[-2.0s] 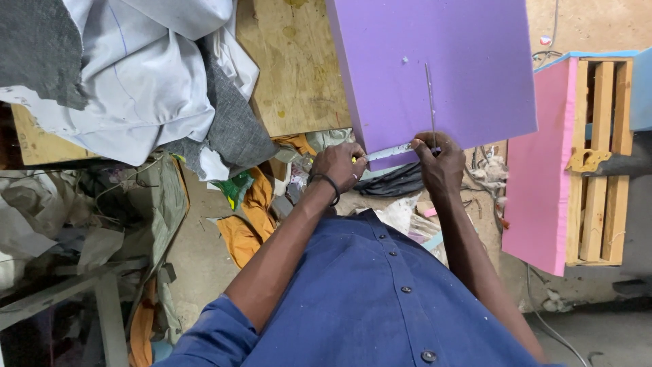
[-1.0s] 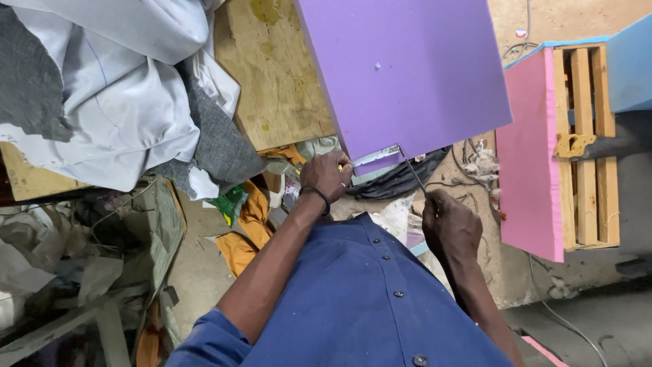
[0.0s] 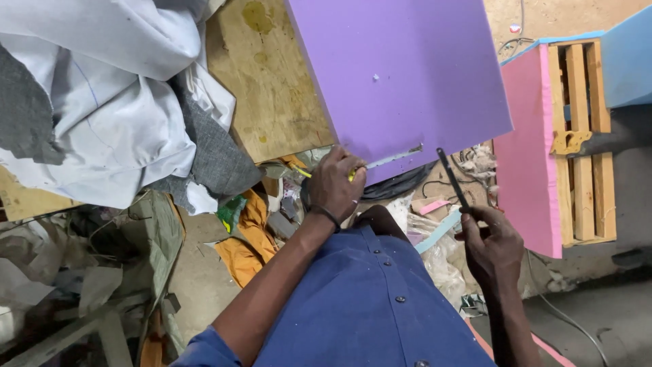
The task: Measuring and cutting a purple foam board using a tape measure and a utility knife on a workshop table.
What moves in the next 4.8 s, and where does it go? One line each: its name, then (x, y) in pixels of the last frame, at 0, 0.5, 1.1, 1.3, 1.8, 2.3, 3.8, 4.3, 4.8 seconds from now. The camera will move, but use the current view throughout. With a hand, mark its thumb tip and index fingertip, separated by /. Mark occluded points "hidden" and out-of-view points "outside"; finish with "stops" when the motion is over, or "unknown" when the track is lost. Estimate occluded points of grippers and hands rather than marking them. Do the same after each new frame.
yellow tape measure: (375, 164) (416, 158) (417, 159) (416, 157) (408, 153) (405, 156) (405, 156) (403, 156) (448, 139)
thin metal hacksaw blade: (461, 198) (440, 139) (455, 134) (458, 132) (495, 155) (494, 155) (474, 189) (471, 184) (502, 199)
left hand: (360, 172)/(361, 168) (408, 162)/(406, 157) (404, 162)/(406, 160) (406, 162)/(404, 158) (395, 160)/(393, 159) (392, 162)/(391, 161) (390, 161)/(389, 160) (390, 161)/(388, 160) (431, 145)/(430, 143)
right hand: (465, 216)/(466, 212) (449, 154)/(450, 144) (459, 147)/(456, 141) (458, 145)/(456, 138) (500, 168)/(496, 168) (496, 166)/(494, 166) (484, 207)/(482, 200) (482, 204)/(482, 197) (509, 217)/(509, 209)

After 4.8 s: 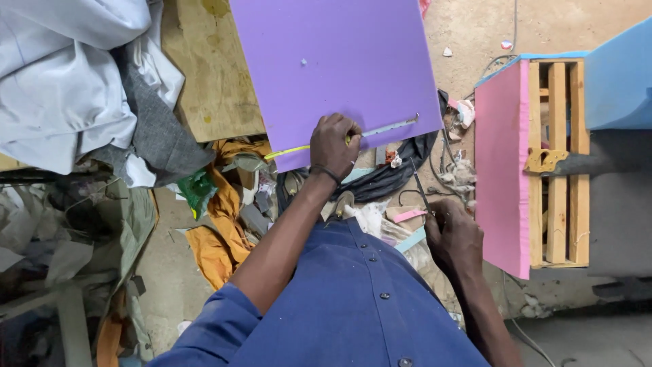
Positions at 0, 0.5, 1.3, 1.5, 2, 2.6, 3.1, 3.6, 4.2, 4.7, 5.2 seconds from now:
purple foam board: (334, 51) (334, 51) (334, 51) (334, 51) (334, 51) (334, 51) (334, 51) (335, 23) (340, 33) (354, 40) (354, 40)
yellow tape measure: (373, 133) (375, 130) (377, 132) (378, 132) (376, 133) (377, 132) (329, 109) (290, 132) (263, 115) outside outside
thin metal hacksaw blade: (424, 198) (434, 195) (446, 160) (441, 151) (451, 172) (447, 198) (467, 130) (452, 135) (453, 122) (304, 46) (298, 24)
left hand: (357, 138)/(355, 135) (361, 136)/(359, 134) (363, 136)/(362, 134) (363, 136)/(362, 135) (363, 136)/(361, 135) (363, 135)/(361, 134) (321, 124)/(317, 122) (287, 144)/(283, 144) (254, 126)/(253, 129) outside outside
right hand: (428, 217)/(431, 209) (438, 212)/(439, 205) (453, 176)/(455, 171) (448, 166)/(449, 160) (461, 193)/(462, 187) (455, 216)/(458, 211) (427, 151)/(448, 148) (418, 132)/(441, 120) (460, 98)/(446, 115) (302, 50)/(306, 73) (296, 29)/(305, 55)

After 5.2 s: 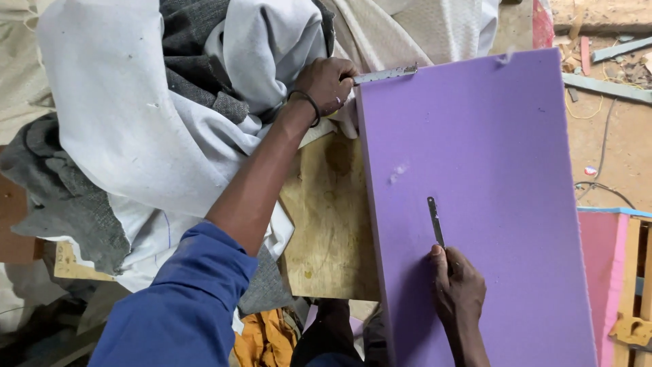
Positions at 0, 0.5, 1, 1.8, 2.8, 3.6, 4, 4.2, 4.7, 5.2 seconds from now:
yellow tape measure: (367, 79) (364, 78) (369, 77) (375, 60) (415, 74) (416, 70) (429, 62) (477, 58) (473, 62) (470, 59)
thin metal hacksaw blade: (439, 236) (449, 174) (435, 93) (451, 124) (478, 188) (511, 123) (494, 189) (493, 198) stops
left hand: (347, 81)/(354, 86) (343, 81)/(348, 88) (350, 80)/(353, 90) (355, 68)/(357, 67) (395, 76)/(402, 74) (395, 73)/(403, 71) (410, 72)/(414, 65) (454, 64)/(462, 61) (449, 64)/(461, 62) (447, 66)/(458, 63)
right hand: (438, 247)/(439, 269) (457, 193)/(462, 153) (457, 113)/(434, 82) (469, 150)/(451, 118) (479, 207)/(486, 172) (516, 110)/(483, 83) (497, 212)/(500, 178) (493, 218)/(500, 187) stops

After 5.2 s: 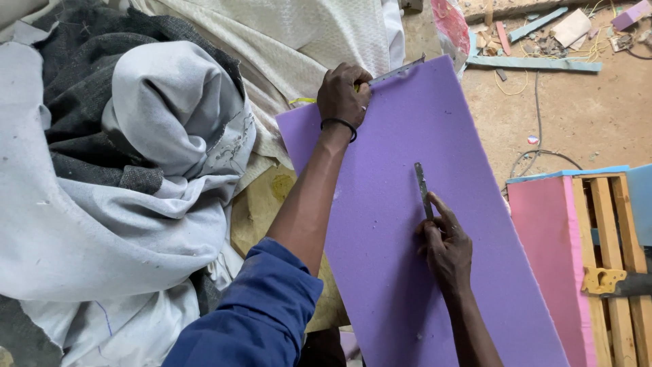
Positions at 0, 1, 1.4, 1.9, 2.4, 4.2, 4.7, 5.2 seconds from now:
yellow tape measure: (379, 79) (382, 79) (381, 79) (348, 76) outside (381, 230) (385, 247) (416, 322)
thin metal hacksaw blade: (427, 207) (479, 111) (487, 105) (482, 250) outside hidden outside outside
left hand: (361, 87)/(369, 84) (362, 87)/(370, 83) (362, 87)/(370, 84) (340, 92)/(342, 94) outside (335, 83)/(313, 94) (389, 206)/(346, 161) outside/(414, 320)
right hand: (431, 228)/(430, 193) (475, 102)/(448, 81) (486, 95)/(454, 70) (484, 268)/(489, 234) outside unknown

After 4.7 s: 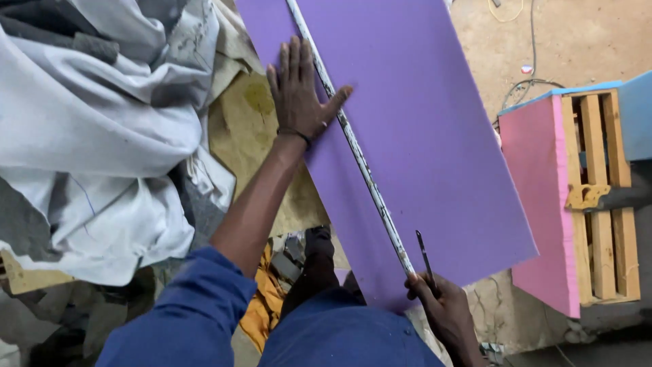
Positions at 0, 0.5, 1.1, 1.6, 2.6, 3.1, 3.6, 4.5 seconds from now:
yellow tape measure: (346, 127) (378, 197) (379, 200) (371, 186) (368, 180) (370, 182) (361, 164) (349, 126)
thin metal hacksaw blade: (428, 267) (439, 298) (432, 290) (439, 262) (390, 204) (449, 322) (433, 291) (401, 232)
left hand: (351, 89)/(305, 42) (410, 247)/(377, 194) (407, 258)/(383, 198) (406, 264)/(381, 202) (413, 268)/(380, 200) (406, 263)/(381, 202) (408, 255)/(378, 199) (373, 168)/(339, 88)
right hand: (413, 277)/(407, 290) (424, 307)/(421, 321) (423, 304)/(419, 315) (444, 277)/(440, 267) (398, 224)/(387, 196) (440, 324)/(421, 289) (436, 315)/(433, 285) (403, 251)/(405, 233)

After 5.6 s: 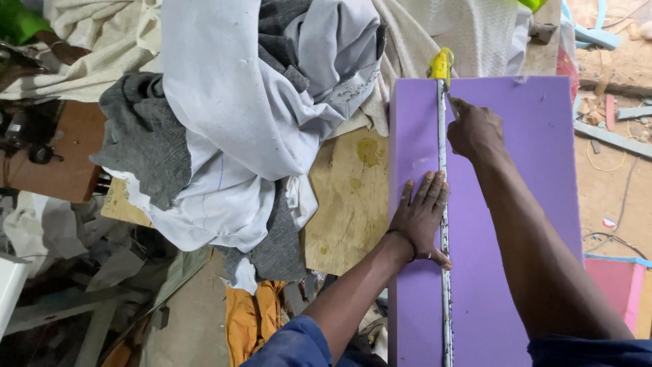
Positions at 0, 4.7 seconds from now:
yellow tape measure: (444, 219) (483, 227)
left hand: (451, 270)/(446, 186) (489, 110)/(472, 71)

